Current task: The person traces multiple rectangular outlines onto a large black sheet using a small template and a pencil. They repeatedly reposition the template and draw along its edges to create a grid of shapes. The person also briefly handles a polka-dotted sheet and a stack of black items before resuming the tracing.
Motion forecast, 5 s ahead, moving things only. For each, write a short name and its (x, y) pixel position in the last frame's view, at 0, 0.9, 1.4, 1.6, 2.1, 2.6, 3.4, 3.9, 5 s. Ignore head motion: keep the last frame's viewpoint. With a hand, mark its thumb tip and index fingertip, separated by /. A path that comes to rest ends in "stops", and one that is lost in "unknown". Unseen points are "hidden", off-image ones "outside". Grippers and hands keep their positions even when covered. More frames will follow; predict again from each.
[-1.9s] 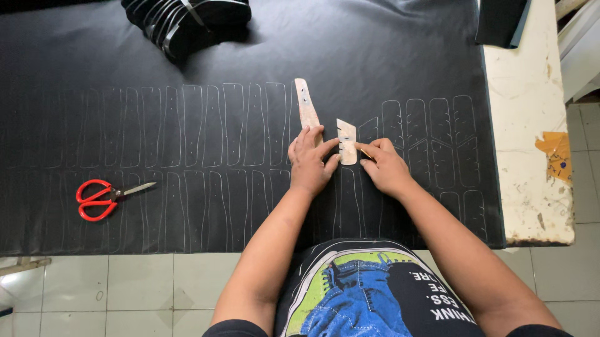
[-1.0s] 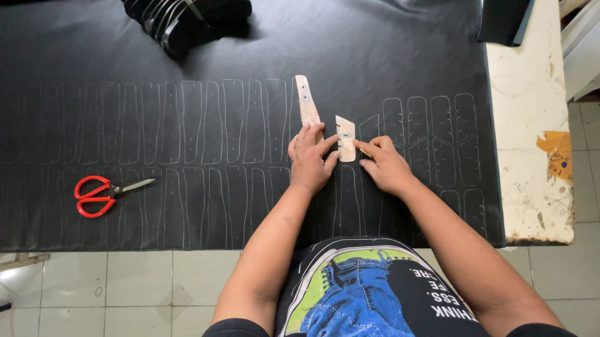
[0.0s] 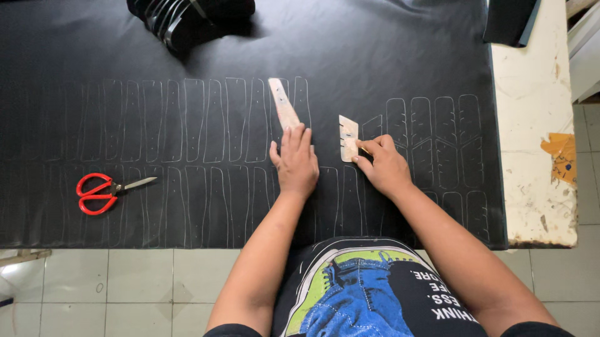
thin pencil: (367, 150) (368, 154) (367, 156) (368, 155) (368, 142) (344, 139) (347, 128) (349, 116) (370, 116)
left hand: (313, 149)/(307, 130) (342, 160)/(343, 140) (339, 164)/(348, 148) (340, 164)/(349, 147) (345, 163)/(349, 152) (363, 174)/(351, 151) (364, 166)/(349, 143) (354, 170)/(356, 150) (344, 152)/(349, 153)
right hand: (355, 159)/(359, 144) (361, 159)/(358, 143) (361, 162)/(357, 144) (361, 161)/(358, 144) (363, 145)/(359, 139) (336, 142)/(340, 142) (343, 128)/(345, 128) (342, 117)/(344, 115) (365, 117)/(367, 115)

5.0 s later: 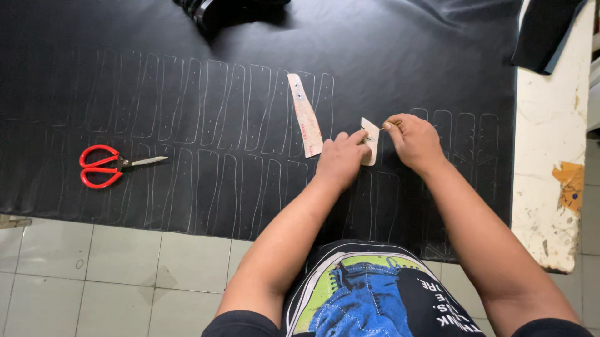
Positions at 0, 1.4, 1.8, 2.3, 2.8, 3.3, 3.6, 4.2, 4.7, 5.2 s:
small notched template: (369, 141) (369, 141) (369, 141) (348, 143) stops
thin pencil: (391, 124) (385, 140) (388, 140) (376, 141) (365, 153) (374, 152) (373, 150) (363, 154) stops
left hand: (360, 156)/(364, 159) (357, 154)/(355, 157) (356, 155)/(355, 157) (331, 145)/(333, 134) (347, 167)/(339, 145) (348, 161)/(339, 145) (338, 154)/(332, 134) (332, 155)/(335, 135) stops
right hand: (386, 124)/(388, 123) (385, 140)/(384, 136) (391, 136)/(386, 142) (373, 150)/(365, 149) (353, 153)/(349, 147) (366, 145)/(354, 140) (359, 154)/(358, 143) (357, 164)/(353, 143) stops

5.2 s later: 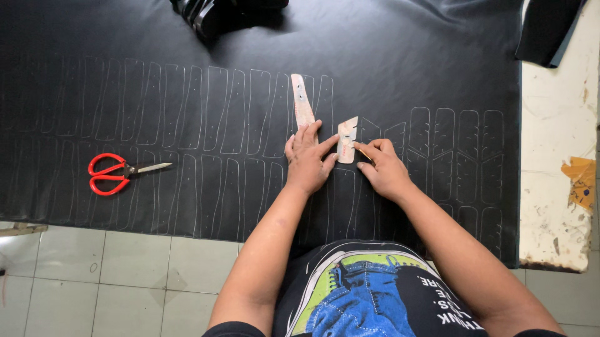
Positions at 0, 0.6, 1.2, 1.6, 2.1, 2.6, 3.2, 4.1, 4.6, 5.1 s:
thin pencil: (367, 154) (367, 154) (368, 157) (366, 158) (374, 117) (337, 139) (339, 133) (366, 109) (363, 120) (363, 135)
left hand: (336, 157)/(338, 137) (337, 157)/(338, 138) (336, 159)/(338, 139) (336, 159)/(337, 139) (354, 167)/(344, 143) (361, 175)/(355, 167) (359, 170)/(347, 152) (352, 160)/(350, 148) (340, 157)/(351, 149) (342, 154)/(343, 150)
right hand: (360, 167)/(356, 145) (364, 165)/(357, 144) (363, 167)/(357, 147) (360, 169)/(356, 147) (372, 123)/(367, 121) (333, 146)/(334, 145) (334, 143)/(334, 140) (360, 110)/(362, 108) (359, 124)/(358, 121) (357, 139)/(357, 136)

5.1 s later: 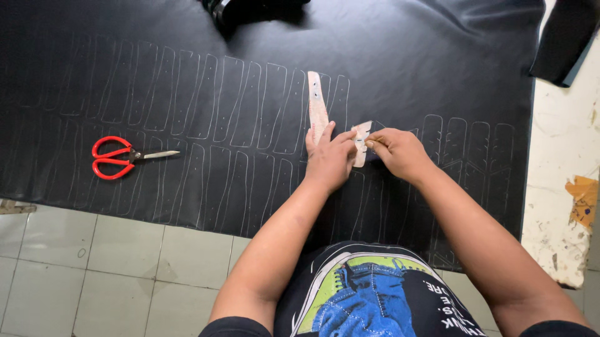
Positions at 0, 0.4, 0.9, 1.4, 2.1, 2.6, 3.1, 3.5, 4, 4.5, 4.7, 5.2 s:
thin pencil: (375, 139) (375, 148) (375, 160) (359, 159) (368, 145) (381, 138) (401, 186) (466, 233) (462, 233) (507, 285) (474, 287) (440, 319)
left hand: (351, 157)/(353, 152) (350, 156)/(354, 155) (349, 154)/(356, 154) (345, 158)/(355, 154) (349, 156)/(353, 151) (350, 159)/(352, 156) (347, 168)/(351, 159) (342, 179)/(351, 159) (352, 215)/(350, 188) stops
right hand: (369, 143)/(368, 140) (371, 152)/(370, 149) (372, 163)/(370, 161) (355, 165)/(354, 162) (363, 149)/(365, 147) (371, 138)/(373, 136) (400, 187)/(396, 178) (444, 238)/(472, 225) (441, 245)/(460, 224) (494, 282)/(501, 276) (459, 280)/(462, 270) (427, 311)/(424, 304)

